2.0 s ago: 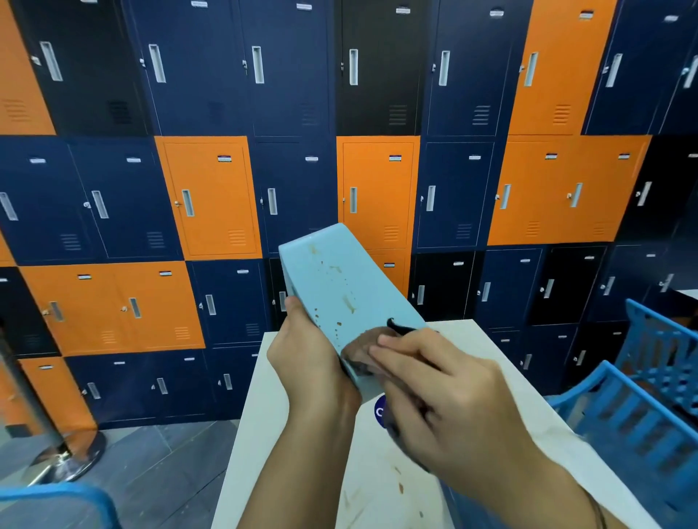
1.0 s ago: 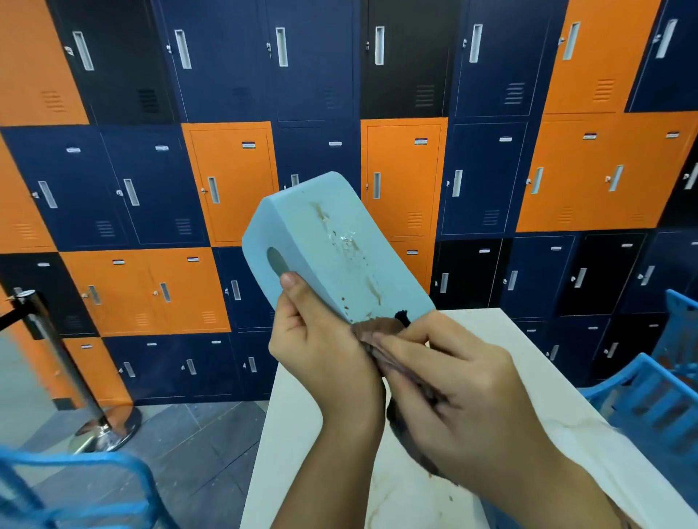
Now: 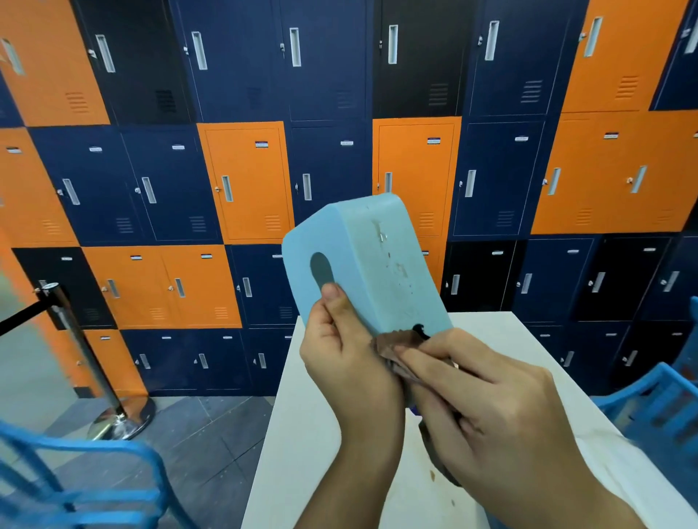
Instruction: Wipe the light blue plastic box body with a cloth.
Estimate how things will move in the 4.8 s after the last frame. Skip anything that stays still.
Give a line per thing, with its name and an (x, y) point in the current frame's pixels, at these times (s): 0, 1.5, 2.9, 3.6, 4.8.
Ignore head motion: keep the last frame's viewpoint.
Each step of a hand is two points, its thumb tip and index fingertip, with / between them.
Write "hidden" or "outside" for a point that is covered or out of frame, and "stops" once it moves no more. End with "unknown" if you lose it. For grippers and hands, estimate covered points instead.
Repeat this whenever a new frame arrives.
light blue plastic tissue box body: (363, 273) (388, 271) (432, 300) (434, 310) (454, 325)
gray-brown cloth: (401, 351) (423, 332) (442, 334) (451, 339) (460, 278)
left hand: (338, 286)/(380, 307) (355, 283)/(394, 294) (395, 271)/(426, 291) (395, 278)/(427, 305) (422, 278)/(434, 317)
right hand: (419, 359)/(395, 341) (442, 332)/(423, 315) (475, 313)/(448, 307) (484, 320)/(456, 318) (486, 256)/(469, 248)

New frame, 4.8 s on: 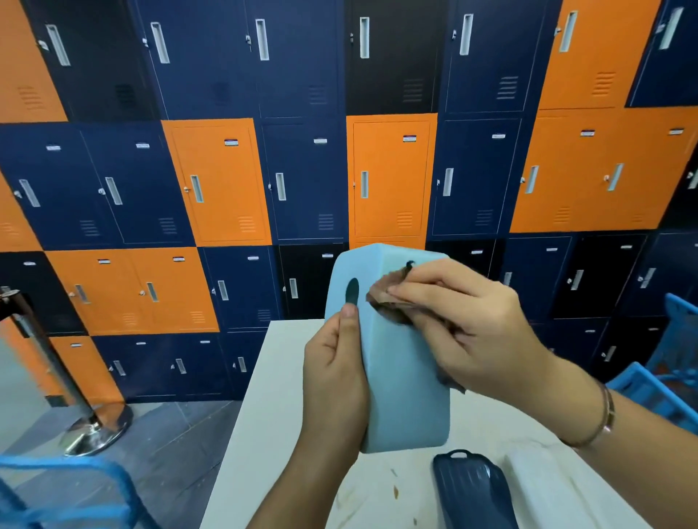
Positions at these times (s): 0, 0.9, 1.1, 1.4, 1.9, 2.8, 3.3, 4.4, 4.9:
light blue plastic tissue box body: (390, 351) (348, 284) (339, 268) (337, 312) (359, 348) (362, 359) (400, 399) (444, 413) (446, 406)
gray-brown cloth: (395, 300) (378, 291) (380, 281) (378, 304) (411, 343) (426, 441) (492, 421) (517, 428) (532, 409)
left hand: (354, 301)/(373, 341) (323, 285)/(360, 317) (316, 276)/(345, 316) (320, 320)/(348, 358) (334, 354)/(363, 380) (319, 351)/(352, 360) (354, 358)/(390, 390) (412, 383)/(424, 442) (415, 382)/(419, 441)
right hand: (423, 276)/(404, 267) (371, 290)/(365, 292) (372, 286)/(366, 289) (373, 295)/(368, 300) (407, 324)/(404, 332) (414, 406)/(407, 391) (484, 376)/(482, 365) (484, 371)/(462, 371) (519, 357)/(494, 356)

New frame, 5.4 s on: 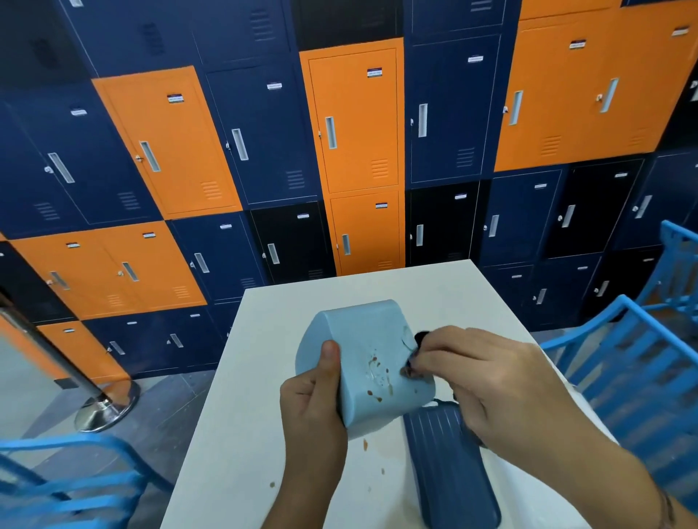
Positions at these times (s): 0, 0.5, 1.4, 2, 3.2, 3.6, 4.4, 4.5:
light blue plastic tissue box body: (366, 365) (354, 349) (367, 339) (413, 342) (365, 303) (385, 293) (397, 316) (396, 318)
gray-brown cloth: (420, 360) (431, 348) (434, 383) (482, 332) (432, 321) (483, 350) (467, 318) (471, 323)
left hand: (330, 342)/(343, 404) (325, 333)/(345, 388) (307, 276)/(366, 323) (337, 278)/(403, 308) (346, 292)/(406, 342) (362, 274)/(379, 358) (376, 272)/(387, 350) (377, 260)/(383, 347)
right hand: (467, 371)/(413, 368) (465, 349)/(420, 352) (446, 358)/(427, 339) (481, 317)/(468, 297) (435, 318)/(401, 302) (454, 312)/(420, 298) (423, 268)/(398, 263) (416, 262)/(393, 256)

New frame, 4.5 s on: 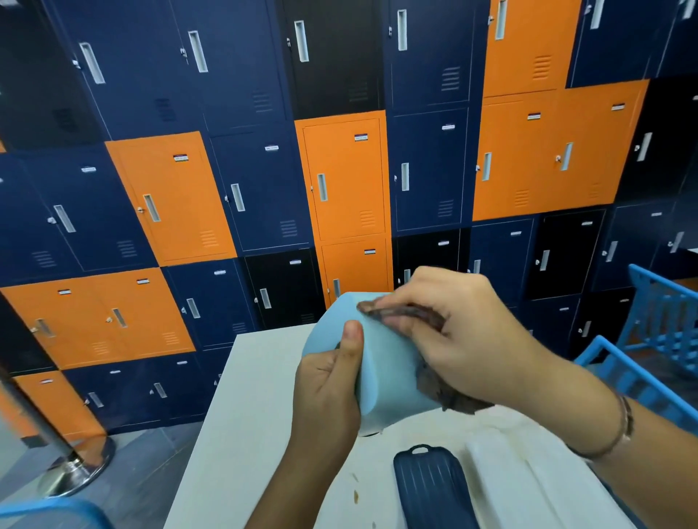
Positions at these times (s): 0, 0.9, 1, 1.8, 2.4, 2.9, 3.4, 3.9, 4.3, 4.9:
light blue plastic tissue box body: (376, 362) (336, 362) (328, 365) (326, 402) (363, 437) (372, 433) (403, 475) (331, 482) (197, 494) (151, 528)
gray-brown cloth: (438, 365) (420, 367) (415, 370) (413, 380) (467, 440) (454, 451) (440, 471) (427, 477) (394, 504) outside
left hand: (358, 313)/(366, 388) (366, 311)/(369, 400) (364, 314)/(369, 400) (376, 365)/(362, 440) (440, 442)/(400, 492) (452, 475)/(399, 486) outside (383, 522)/outside (130, 466)/(169, 468) (69, 521)/outside
right hand: (391, 313)/(372, 308) (376, 293)/(380, 305) (371, 296)/(375, 308) (384, 323)/(382, 334) (431, 373)/(430, 391) (420, 409)/(410, 414) (407, 427)/(385, 431) (379, 448)/(373, 455) (383, 456)/(358, 475) (387, 484)/(397, 490)

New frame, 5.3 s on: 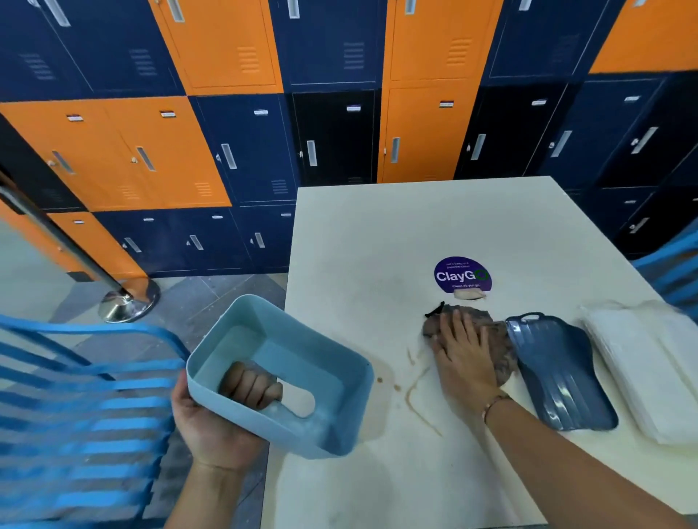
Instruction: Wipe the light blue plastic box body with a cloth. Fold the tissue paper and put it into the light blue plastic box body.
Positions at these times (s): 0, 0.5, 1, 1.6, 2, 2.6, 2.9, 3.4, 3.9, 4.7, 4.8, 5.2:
light blue plastic tissue box body: (281, 376) (285, 361) (288, 348) (415, 368) (456, 356) (463, 351) stops
gray-brown cloth: (471, 344) (383, 409) (411, 397) (330, 395) stops
pack of white tissue paper: (649, 369) (649, 369) (649, 369) (649, 369) (649, 369) (649, 369) (649, 369) (664, 383) (658, 379) (673, 375) (676, 370) outside
right hand: (442, 333)/(447, 315) (343, 426)/(340, 388) (341, 408)/(342, 369) (477, 358)/(456, 346) (522, 371)/(503, 352) (535, 371)/(534, 354) (612, 387)/(613, 361) (684, 306)/(666, 293) (638, 305)/(645, 310) (655, 294)/(641, 282) (665, 287)/(648, 267) outside

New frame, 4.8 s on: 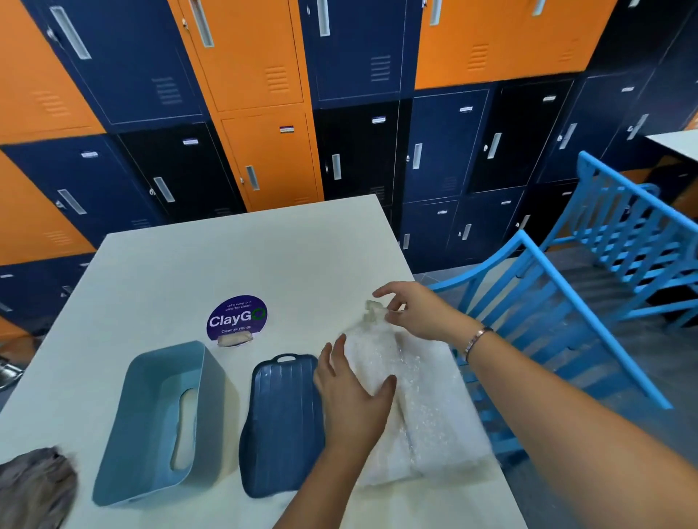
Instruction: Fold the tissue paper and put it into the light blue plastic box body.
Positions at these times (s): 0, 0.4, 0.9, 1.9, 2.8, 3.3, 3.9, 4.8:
pack of white tissue paper: (414, 398) (403, 342) (407, 387) (411, 392) (411, 392) (417, 399) (415, 396) (405, 390)
left hand: (393, 375)/(339, 337) (383, 345)/(370, 326) (360, 424)/(380, 397) (428, 373)/(421, 344) (425, 369)/(421, 343) (428, 367)/(418, 337) (429, 374)/(418, 343) (465, 455)/(453, 391)
right hand: (385, 314)/(374, 293) (415, 296)/(404, 254) (480, 528)/(442, 505) (463, 444)/(461, 448) (455, 422)/(459, 436) (475, 460)/(475, 467) (465, 435)/(465, 437) (478, 436)/(480, 440)

